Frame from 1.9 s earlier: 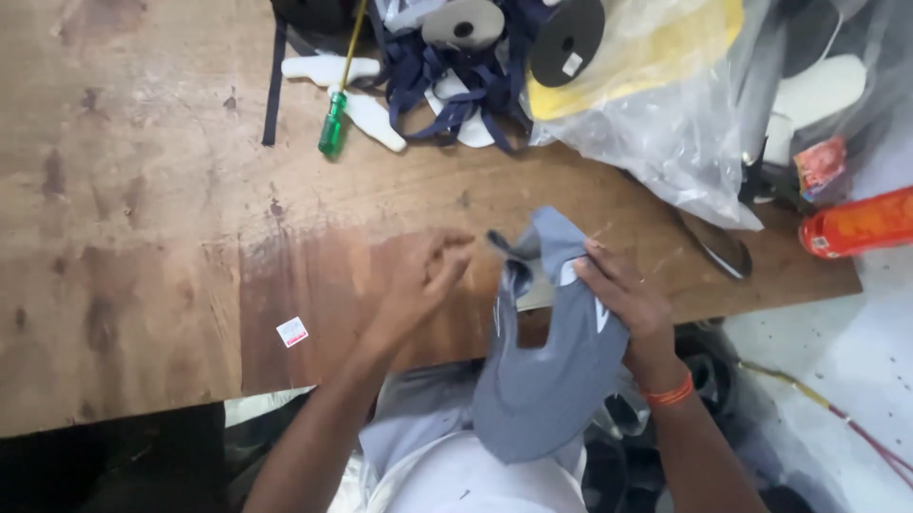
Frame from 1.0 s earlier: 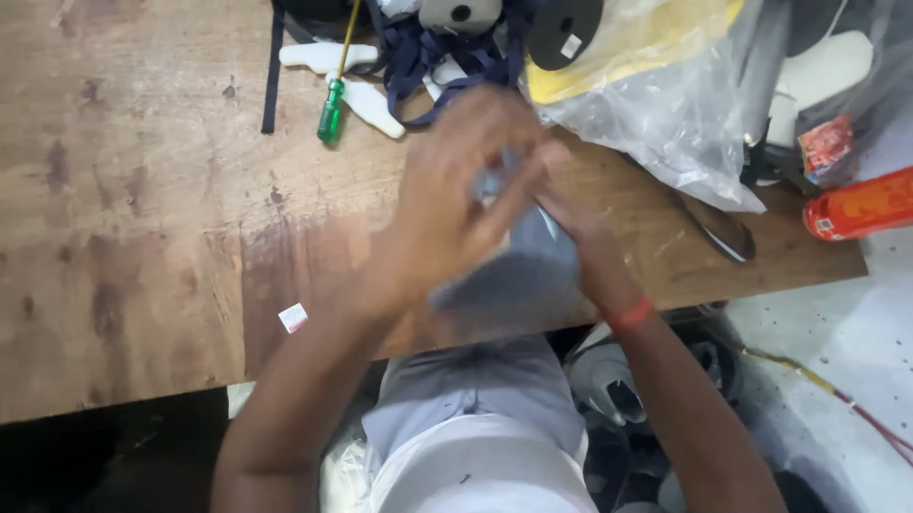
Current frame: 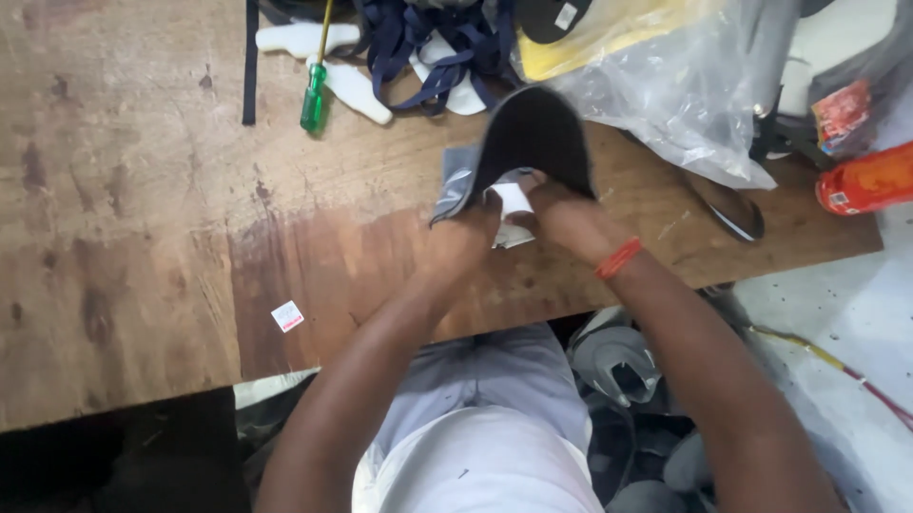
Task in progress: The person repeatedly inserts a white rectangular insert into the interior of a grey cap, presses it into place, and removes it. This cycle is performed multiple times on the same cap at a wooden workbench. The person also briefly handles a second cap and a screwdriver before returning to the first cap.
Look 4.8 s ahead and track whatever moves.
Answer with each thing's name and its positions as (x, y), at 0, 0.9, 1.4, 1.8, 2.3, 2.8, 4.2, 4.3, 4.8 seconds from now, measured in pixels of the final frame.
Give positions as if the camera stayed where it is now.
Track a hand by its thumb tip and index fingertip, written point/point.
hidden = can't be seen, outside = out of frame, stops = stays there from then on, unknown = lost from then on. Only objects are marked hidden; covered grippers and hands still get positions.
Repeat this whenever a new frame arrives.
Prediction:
grey fabric shoe upper with white logo: (516, 154) (525, 177) (520, 143) (530, 125) (521, 165) (500, 205) (490, 191) (484, 211) (503, 161)
white flat insert: (512, 225) (518, 224) (529, 221) (524, 215) (525, 227) hidden (485, 250) (486, 246) (502, 241)
left hand: (492, 198)/(483, 192) (510, 236)/(505, 208) (516, 232)/(505, 207) (521, 226)/(502, 185) (510, 220)/(508, 192) (516, 236)/(513, 204) (456, 239)/(474, 208) (463, 254)/(479, 222) (486, 221)/(494, 192)
right hand: (513, 214)/(517, 177) (523, 209)/(522, 204) (519, 203)/(522, 201) (510, 171)/(527, 171) (525, 213)/(529, 209) (515, 210)/(503, 179) (500, 230)/(490, 189) (498, 227)/(481, 186) (520, 230)/(508, 197)

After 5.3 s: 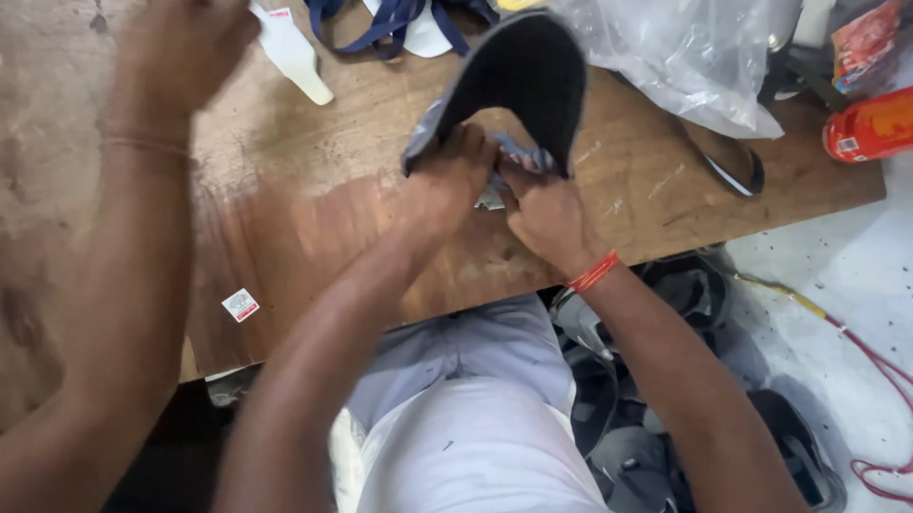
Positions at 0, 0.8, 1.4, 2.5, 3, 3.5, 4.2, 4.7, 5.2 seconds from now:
grey fabric shoe upper with white logo: (502, 93) (495, 164) (515, 146) (443, 151) (432, 178) (439, 167) (442, 170) (437, 179) (465, 177)
white flat insert: (489, 200) hidden hidden (501, 183) (488, 201) (482, 195) hidden hidden hidden
left hand: (476, 159)/(485, 141) (464, 244)/(467, 233) (491, 217)/(494, 191) (472, 168)/(471, 138) (436, 196)/(441, 149) (463, 178)/(469, 133) (449, 185)/(452, 142) (434, 199)/(433, 164) (461, 250)/(465, 229)
right hand: (506, 191)/(496, 158) (507, 192)/(497, 159) (530, 179)/(522, 160) (503, 162)/(503, 147) (498, 197)/(481, 166) (491, 180)/(488, 163) (488, 201)/(479, 179) (462, 247)/(469, 193) (462, 203)/(458, 175)

